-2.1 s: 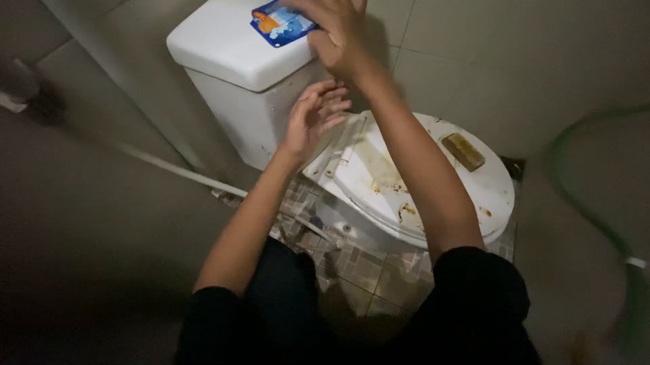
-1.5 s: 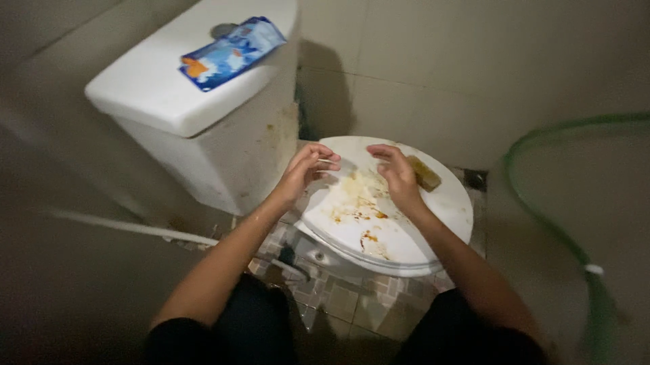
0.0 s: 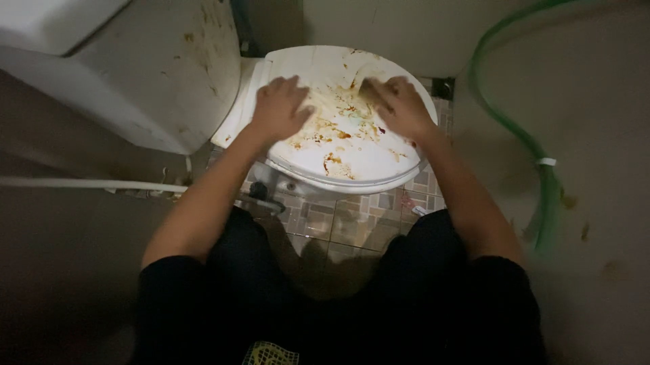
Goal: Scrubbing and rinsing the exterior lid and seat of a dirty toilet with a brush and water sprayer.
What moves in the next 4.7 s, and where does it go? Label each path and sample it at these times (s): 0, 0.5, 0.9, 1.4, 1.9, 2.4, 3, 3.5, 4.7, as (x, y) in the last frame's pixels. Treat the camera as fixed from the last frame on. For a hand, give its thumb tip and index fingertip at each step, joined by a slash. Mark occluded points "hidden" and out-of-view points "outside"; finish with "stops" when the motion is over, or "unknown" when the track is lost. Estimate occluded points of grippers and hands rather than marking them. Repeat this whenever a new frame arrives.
brown rectangular scrub brush: (376, 93) (359, 105) (384, 87) (355, 112) (379, 98) (368, 95) (344, 111) (352, 91) (323, 117)
left hand: (313, 110)/(308, 88) (300, 112)/(294, 86) (304, 113)/(296, 83) (302, 115)/(295, 85) (302, 115)/(295, 85) (303, 116)/(295, 87) (302, 119)/(296, 90) (300, 119)/(296, 94) (298, 113)/(292, 87)
right hand: (373, 110)/(370, 79) (364, 111)/(355, 93) (371, 107)/(371, 90) (361, 118)/(356, 95) (373, 110)/(369, 90) (364, 111)/(361, 90) (351, 117)/(345, 96) (345, 110)/(341, 86) (329, 124)/(317, 102)

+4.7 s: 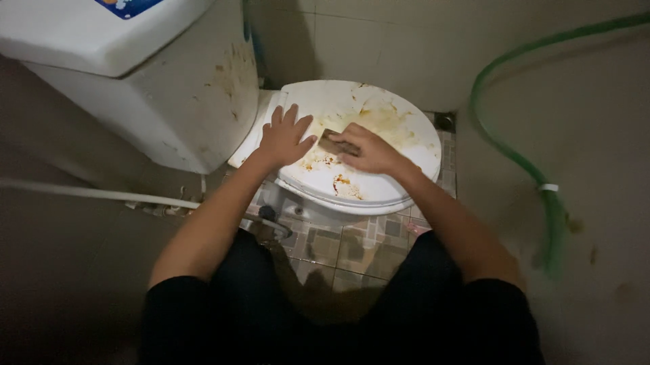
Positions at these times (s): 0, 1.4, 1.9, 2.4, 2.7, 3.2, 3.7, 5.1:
brown rectangular scrub brush: (338, 144) (314, 147) (312, 143) (308, 126) (291, 143) (297, 106) (312, 89) (360, 136)
left hand: (314, 141)/(309, 117) (283, 121)/(277, 103) (277, 112)/(277, 104) (273, 112)/(280, 105) (272, 105)/(282, 104) (271, 106)/(283, 106) (273, 107)/(280, 107) (308, 138)/(302, 114)
right hand: (344, 150)/(333, 130) (321, 151)/(308, 132) (317, 150)/(303, 137) (312, 136)/(301, 123) (301, 147)/(289, 135) (300, 120)/(288, 107) (315, 102)/(307, 88) (371, 144)/(367, 125)

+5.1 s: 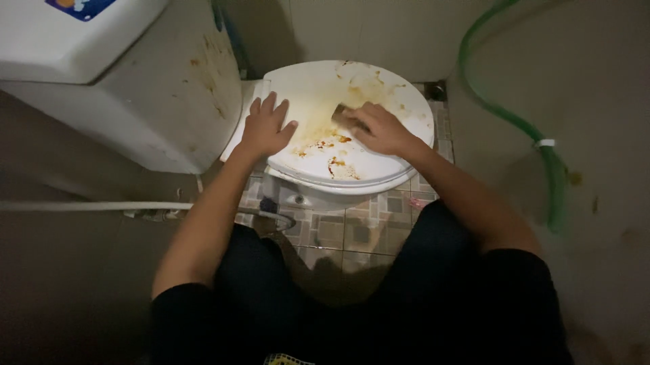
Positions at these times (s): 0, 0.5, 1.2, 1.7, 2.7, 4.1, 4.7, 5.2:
brown rectangular scrub brush: (348, 118) (335, 113) (288, 144) (293, 140) (357, 131) (388, 111) (368, 107) (348, 94)
left hand: (295, 125)/(287, 101) (299, 129)/(292, 103) (280, 116)/(286, 103) (282, 112)/(285, 106) (328, 132)/(325, 115) (335, 131)/(332, 106) (307, 114)/(298, 89) (302, 116)/(295, 93)
right hand: (360, 124)/(353, 105) (341, 127)/(328, 108) (300, 146)/(292, 133) (299, 146)/(291, 134) (358, 148)/(355, 129) (390, 124)/(377, 113) (384, 118)/(383, 102) (352, 108)/(344, 92)

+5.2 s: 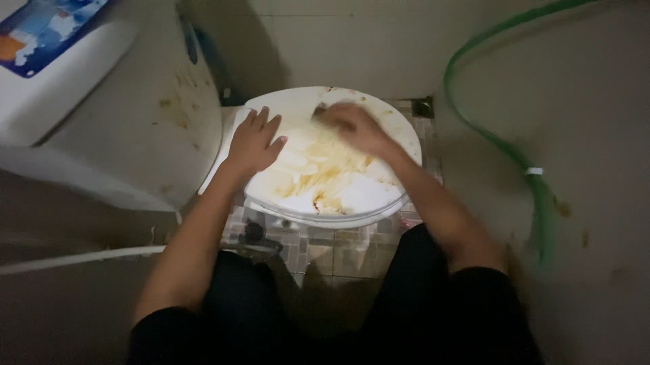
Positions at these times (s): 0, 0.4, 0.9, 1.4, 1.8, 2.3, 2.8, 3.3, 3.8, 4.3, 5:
brown rectangular scrub brush: (330, 117) (323, 91) (295, 88) (295, 88) (341, 83) (340, 109) (354, 127) (321, 145) (286, 177) (336, 172) (375, 160)
left hand: (284, 138)/(277, 115) (276, 132)/(267, 110) (270, 118)/(258, 104) (267, 113)/(254, 100) (275, 127)/(258, 104) (274, 132)/(263, 108) (274, 139)/(265, 117) (276, 153)/(266, 128) (270, 152)/(264, 131) (277, 152)/(271, 131) (281, 152)/(271, 129)
right hand: (334, 131)/(326, 114) (322, 109)/(312, 95) (299, 91)/(293, 78) (285, 98)/(277, 81) (333, 89)/(332, 80) (349, 113)/(349, 100) (352, 139)/(348, 125) (314, 159)/(310, 141) (286, 192)/(283, 171) (330, 191)/(324, 172) (367, 175)/(364, 158)

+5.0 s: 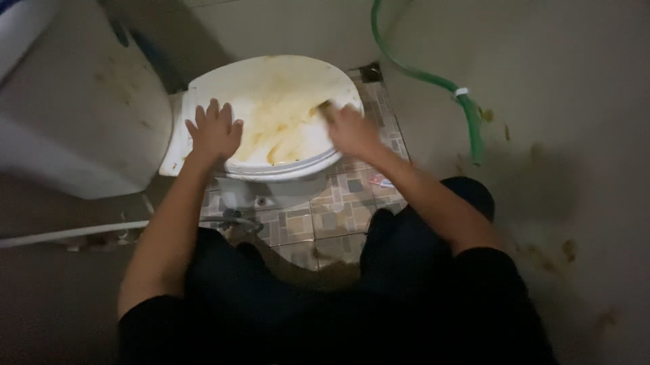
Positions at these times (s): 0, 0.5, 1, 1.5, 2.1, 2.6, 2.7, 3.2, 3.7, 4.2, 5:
brown rectangular scrub brush: (329, 113) (345, 100) (319, 114) (302, 86) (280, 72) (251, 64) (257, 58) (213, 83) (228, 64) (211, 112) (229, 120)
left hand: (240, 122)/(226, 103) (257, 116)/(244, 95) (265, 120)/(256, 95) (277, 110)/(270, 86) (245, 94)/(237, 75) (225, 99)/(215, 80) (224, 100)/(211, 82) (217, 107)/(204, 90) (206, 107)/(202, 94) (181, 94)/(199, 90) (192, 93)/(204, 93)
right hand: (324, 128)/(319, 114) (345, 106)/(346, 93) (327, 115)/(318, 103) (303, 102)/(298, 89) (287, 73)/(283, 61) (256, 83)/(249, 71) (256, 71)/(251, 62) (223, 81)/(215, 72) (222, 70)/(217, 64) (224, 114)/(205, 102) (237, 131)/(221, 119)

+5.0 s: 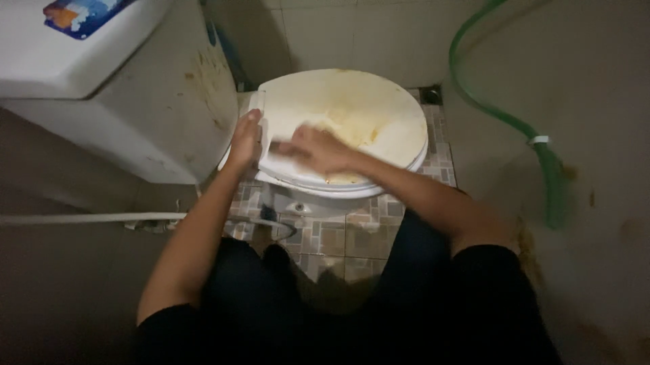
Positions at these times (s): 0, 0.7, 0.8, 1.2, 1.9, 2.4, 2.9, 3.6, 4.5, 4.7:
brown rectangular scrub brush: (287, 150) (301, 167) (335, 120) (360, 136) (318, 203) (271, 173) (276, 142) (330, 128) (374, 165) (406, 139)
left hand: (254, 113)/(263, 111) (274, 127)/(271, 126) (279, 130)/(274, 121) (290, 142)/(281, 124) (291, 148)/(292, 139) (256, 143)/(261, 142) (247, 134)/(262, 144) (274, 139)/(270, 135) (309, 140)/(300, 130) (310, 140)/(304, 130)
right hand: (293, 162)/(280, 147) (311, 171)/(302, 161) (327, 145)/(324, 131) (352, 160)/(346, 139) (326, 212)/(306, 207) (285, 186)/(267, 176) (291, 147)/(274, 130) (328, 153)/(320, 138) (383, 175)/(385, 162) (393, 159)/(400, 157)

